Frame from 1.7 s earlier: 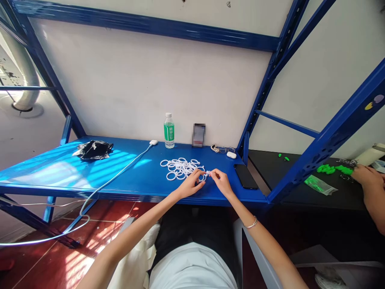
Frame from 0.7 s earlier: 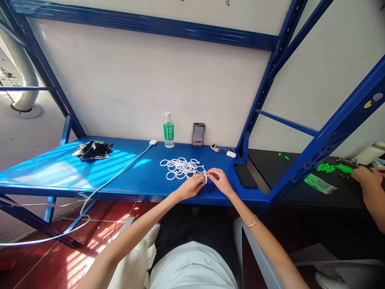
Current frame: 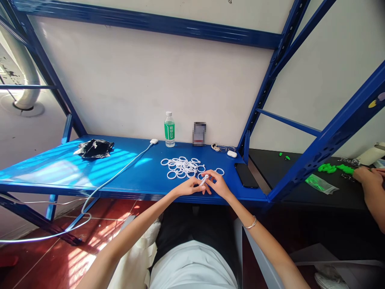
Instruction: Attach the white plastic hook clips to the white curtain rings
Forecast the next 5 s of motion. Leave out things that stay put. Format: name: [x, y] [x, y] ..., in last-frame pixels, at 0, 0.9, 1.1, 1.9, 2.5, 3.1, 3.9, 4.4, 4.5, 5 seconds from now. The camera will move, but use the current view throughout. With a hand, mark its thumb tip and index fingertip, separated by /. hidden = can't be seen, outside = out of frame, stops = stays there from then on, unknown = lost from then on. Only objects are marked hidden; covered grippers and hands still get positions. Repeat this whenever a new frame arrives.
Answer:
white curtain ring with clip: [204, 181] [205, 182] [204, 184] [207, 176] [218, 174] [219, 175] [219, 175] [219, 175] [219, 175] hidden
white curtain ring with clip: [202, 176] [202, 176] [202, 176] [202, 178] [202, 179] [206, 181] [206, 183] [207, 185] [208, 185] [218, 174]
left hand: [207, 187]/[207, 196] [205, 179]/[200, 189] [206, 182]/[199, 195] [203, 176]/[206, 181] [204, 182]/[201, 183] [206, 184]/[205, 186] [205, 183]/[202, 188] [205, 185]/[202, 190] [205, 182]/[202, 188] [205, 184]/[208, 174]
right hand: [204, 178]/[201, 176] [203, 184]/[202, 187] [203, 187]/[200, 192] [212, 173]/[216, 184] [218, 175]/[216, 175] [207, 179]/[204, 180] [207, 180]/[210, 186] [210, 180]/[215, 187] [211, 178]/[216, 185] [219, 171]/[220, 175]

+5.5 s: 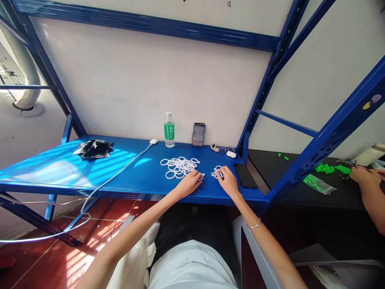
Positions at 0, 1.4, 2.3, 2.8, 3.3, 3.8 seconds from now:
white curtain ring with clip: [200, 176] [204, 184] [204, 177] [216, 174] hidden hidden
white curtain ring with clip: hidden hidden hidden [188, 168] [198, 174] [203, 185]
left hand: [202, 180]/[202, 181] [205, 181]/[199, 190] [201, 174]/[203, 175] [190, 170]/[191, 170] [200, 173]/[201, 174] [206, 180]/[203, 187]
right hand: [218, 172]/[216, 174] [203, 185]/[205, 188] [207, 177]/[205, 182] [217, 173]/[215, 175] [212, 176]/[209, 172] [204, 183]/[207, 188]

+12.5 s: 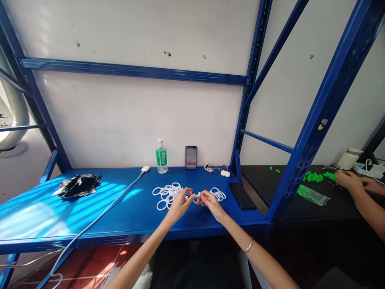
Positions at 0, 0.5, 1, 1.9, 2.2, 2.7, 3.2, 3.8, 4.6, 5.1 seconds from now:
white curtain ring with clip: [197, 198] [194, 206] [198, 202] hidden hidden hidden hidden hidden hidden hidden
white curtain ring with clip: hidden hidden hidden [194, 200] [198, 203] [198, 204] [196, 206] [198, 207] [198, 206] [213, 197]
left hand: [196, 192]/[195, 191] [194, 204]/[186, 213] [194, 203]/[195, 203] [195, 201]/[193, 204] [200, 207]/[198, 210] [199, 206]/[196, 207] [191, 195]/[190, 198] [199, 205]/[198, 209] [195, 202]/[195, 213] [200, 212]/[197, 212]
right hand: [201, 194]/[199, 199] [196, 204]/[200, 211] [199, 201]/[200, 207] [200, 206]/[197, 195] [201, 205]/[198, 200] [201, 206]/[201, 203] [199, 208]/[196, 208] [201, 205]/[200, 208] [203, 204]/[205, 215] [215, 193]/[214, 195]

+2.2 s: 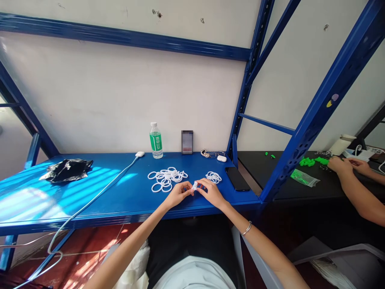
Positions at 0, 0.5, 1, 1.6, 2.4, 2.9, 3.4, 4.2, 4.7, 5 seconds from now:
white curtain ring with clip: [194, 186] [194, 187] [192, 189] [194, 189] [194, 189] [209, 180] hidden hidden hidden hidden
white curtain ring with clip: hidden hidden hidden hidden hidden [190, 190] [192, 187] [197, 196] [200, 195] [202, 193]
left hand: [195, 189]/[194, 192] [195, 188]/[192, 189] [187, 178]/[185, 181] [194, 187]/[193, 192] [191, 185]/[191, 195] [196, 194]/[192, 194] [194, 189]/[192, 190] [199, 190]/[201, 203] [200, 194]/[194, 205] [200, 193]/[190, 203]
right hand: [197, 188]/[193, 183] [197, 189]/[197, 186] [195, 191]/[192, 191] [197, 188]/[196, 190] [199, 186]/[200, 196] [211, 176]/[210, 178] [198, 189]/[194, 185] [198, 191]/[207, 199] [200, 190]/[209, 199] [203, 186]/[211, 197]

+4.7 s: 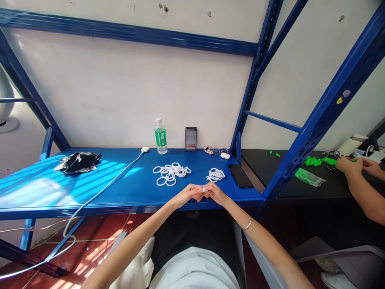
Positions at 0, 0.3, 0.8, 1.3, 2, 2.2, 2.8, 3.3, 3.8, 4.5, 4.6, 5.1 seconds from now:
white curtain ring with clip: [203, 189] [205, 188] [214, 176] hidden hidden hidden hidden hidden hidden hidden hidden hidden
white curtain ring with clip: hidden hidden hidden [179, 172] [197, 179] [199, 182] [199, 186] [199, 192] [199, 188] [213, 177] [213, 177] hidden
white curtain ring with clip: hidden hidden hidden hidden hidden hidden [184, 176] [184, 176] [184, 176] [185, 176] [185, 176] [196, 178]
left hand: [204, 188]/[198, 199] [203, 187]/[194, 197] [187, 177]/[191, 170] [183, 177]/[186, 174] [199, 184]/[201, 188] [201, 188]/[205, 192] [200, 186]/[199, 193] [199, 188]/[190, 199] [195, 184]/[188, 194] [188, 178]/[188, 179] [189, 178]/[190, 179] [193, 175]/[194, 179]
right hand: [203, 185]/[212, 194] [206, 181]/[214, 192] [212, 173]/[212, 176] [216, 172]/[214, 175] [201, 183]/[199, 179] [203, 180]/[201, 179] [199, 190]/[199, 190] [202, 190]/[209, 198] [204, 184]/[210, 197] [213, 176]/[214, 179] [212, 177]/[214, 179] [208, 179]/[207, 177]

